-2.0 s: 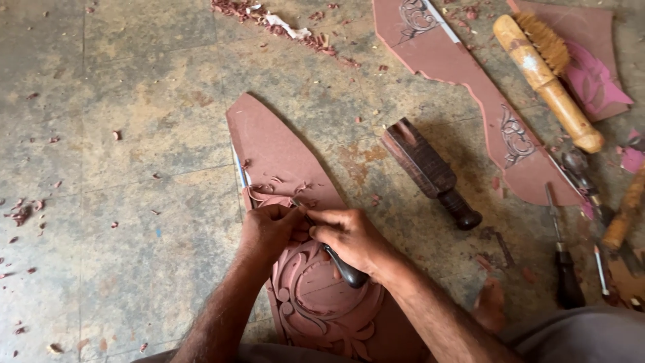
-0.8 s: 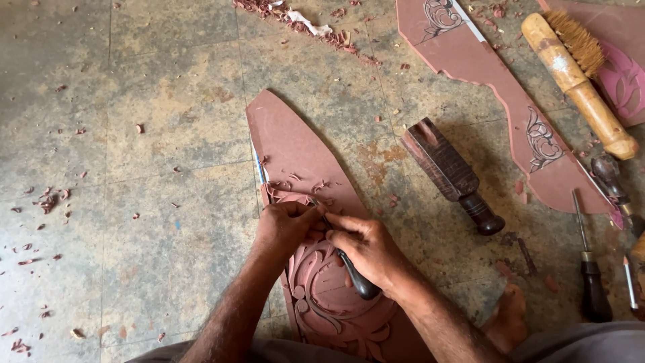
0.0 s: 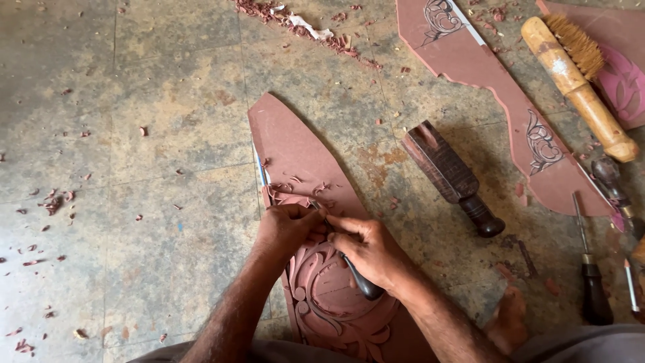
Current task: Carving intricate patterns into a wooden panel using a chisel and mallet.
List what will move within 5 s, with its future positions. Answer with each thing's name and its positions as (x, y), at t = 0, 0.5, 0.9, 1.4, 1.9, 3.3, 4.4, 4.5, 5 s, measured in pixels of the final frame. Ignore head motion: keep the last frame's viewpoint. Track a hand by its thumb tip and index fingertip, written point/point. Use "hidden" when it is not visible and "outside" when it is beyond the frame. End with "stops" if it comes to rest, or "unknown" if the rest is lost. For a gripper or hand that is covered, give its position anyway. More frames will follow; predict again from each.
black-handled carving chisel: (346, 258) (341, 254) (343, 255) (342, 254) (343, 256) (333, 250) (343, 250) (340, 249) (328, 271)
right hand: (335, 239)/(328, 220) (333, 236)/(326, 217) (333, 240)/(329, 219) (333, 238)/(327, 220) (332, 240)/(329, 220) (328, 235)/(321, 215) (332, 233)/(325, 215) (331, 232)/(323, 214) (323, 249)/(327, 226)

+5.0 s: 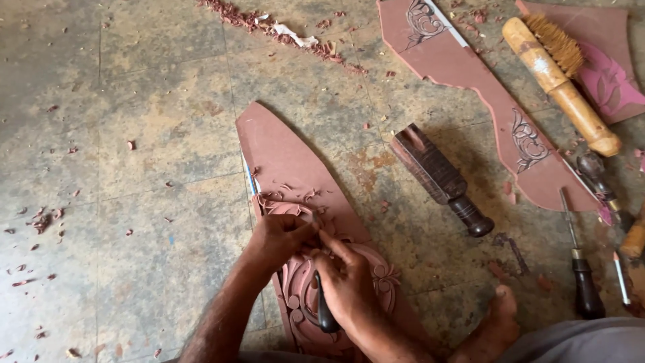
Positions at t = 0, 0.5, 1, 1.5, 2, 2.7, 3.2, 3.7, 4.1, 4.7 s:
black-handled carving chisel: (321, 279) (324, 269) (325, 262) (324, 259) (327, 262) (325, 257) (327, 254) (332, 253) (359, 216) (359, 221)
left hand: (313, 226)/(314, 238) (313, 223)/(315, 234) (311, 221)/(313, 231) (310, 219)/(312, 229) (311, 220)/(314, 230) (306, 215)/(311, 229) (305, 214)/(310, 228) (306, 215)/(313, 228) (318, 242)/(321, 222) (322, 249)/(326, 222)
right hand: (314, 257)/(318, 233) (320, 252)/(322, 232) (320, 247)/(320, 228) (319, 246)/(319, 227) (319, 247)/(318, 229) (316, 240)/(313, 222) (319, 239)/(314, 221) (323, 236)/(314, 219) (350, 203)/(348, 183) (350, 208)/(349, 186)

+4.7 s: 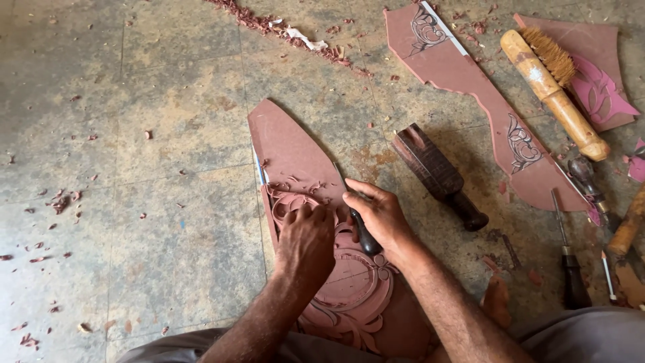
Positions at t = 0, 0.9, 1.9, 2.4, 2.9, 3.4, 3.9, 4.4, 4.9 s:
black-handled carving chisel: (356, 214) (370, 192) (343, 190) (285, 177) (279, 188) (301, 188) (306, 185) stops
left hand: (319, 239)/(324, 214) (281, 192)/(287, 165) (260, 186)/(262, 167) (307, 206)/(307, 206) (314, 200)/(305, 192) (315, 203)/(299, 182) (323, 210)/(299, 186) (322, 206)/(302, 184) (318, 206)/(301, 180)
right hand: (348, 200)/(347, 180) (364, 204)/(364, 174) (354, 204)/(354, 181) (277, 181)/(272, 160) (239, 176)/(252, 160) (189, 166)/(238, 163) (194, 151)/(241, 163) (213, 148)/(254, 169) (210, 128)/(251, 155)

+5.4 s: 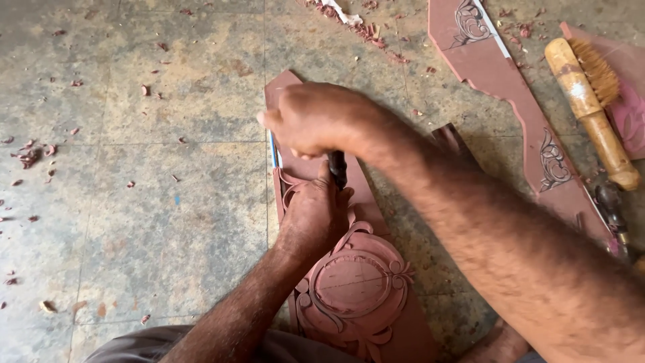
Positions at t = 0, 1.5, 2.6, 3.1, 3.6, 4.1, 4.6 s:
black-handled carving chisel: (339, 171) (449, 229) (429, 238) (439, 228) (438, 232) (444, 229) (417, 234)
reddish panel with carved oval and leaf relief: (338, 222) (338, 222) (367, 226) (373, 222) (371, 225) (374, 223) (363, 227)
left hand: (349, 193)/(332, 160) (285, 148)/(271, 143) (324, 253)/(316, 269) (326, 238)/(323, 252) (320, 263)/(314, 256) (332, 260)/(328, 266) (380, 270)/(362, 279)
right hand: (266, 113)/(303, 144) (460, 247)/(457, 220) (424, 257)/(440, 243) (429, 247)/(437, 245) (428, 252)/(438, 249) (434, 245)/(446, 243) (415, 256)/(417, 250)

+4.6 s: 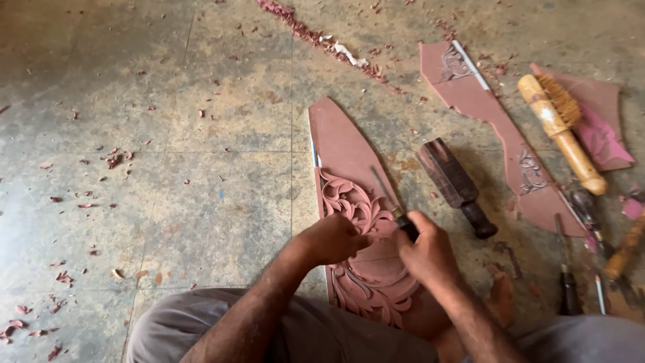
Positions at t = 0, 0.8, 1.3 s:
black-handled carving chisel: (399, 215) (352, 229) (352, 234)
left hand: (370, 240)/(356, 252) (339, 221)/(343, 235) (343, 227)/(348, 238)
right hand: (398, 232)/(400, 228) (357, 242)/(357, 222) (359, 242)/(355, 225)

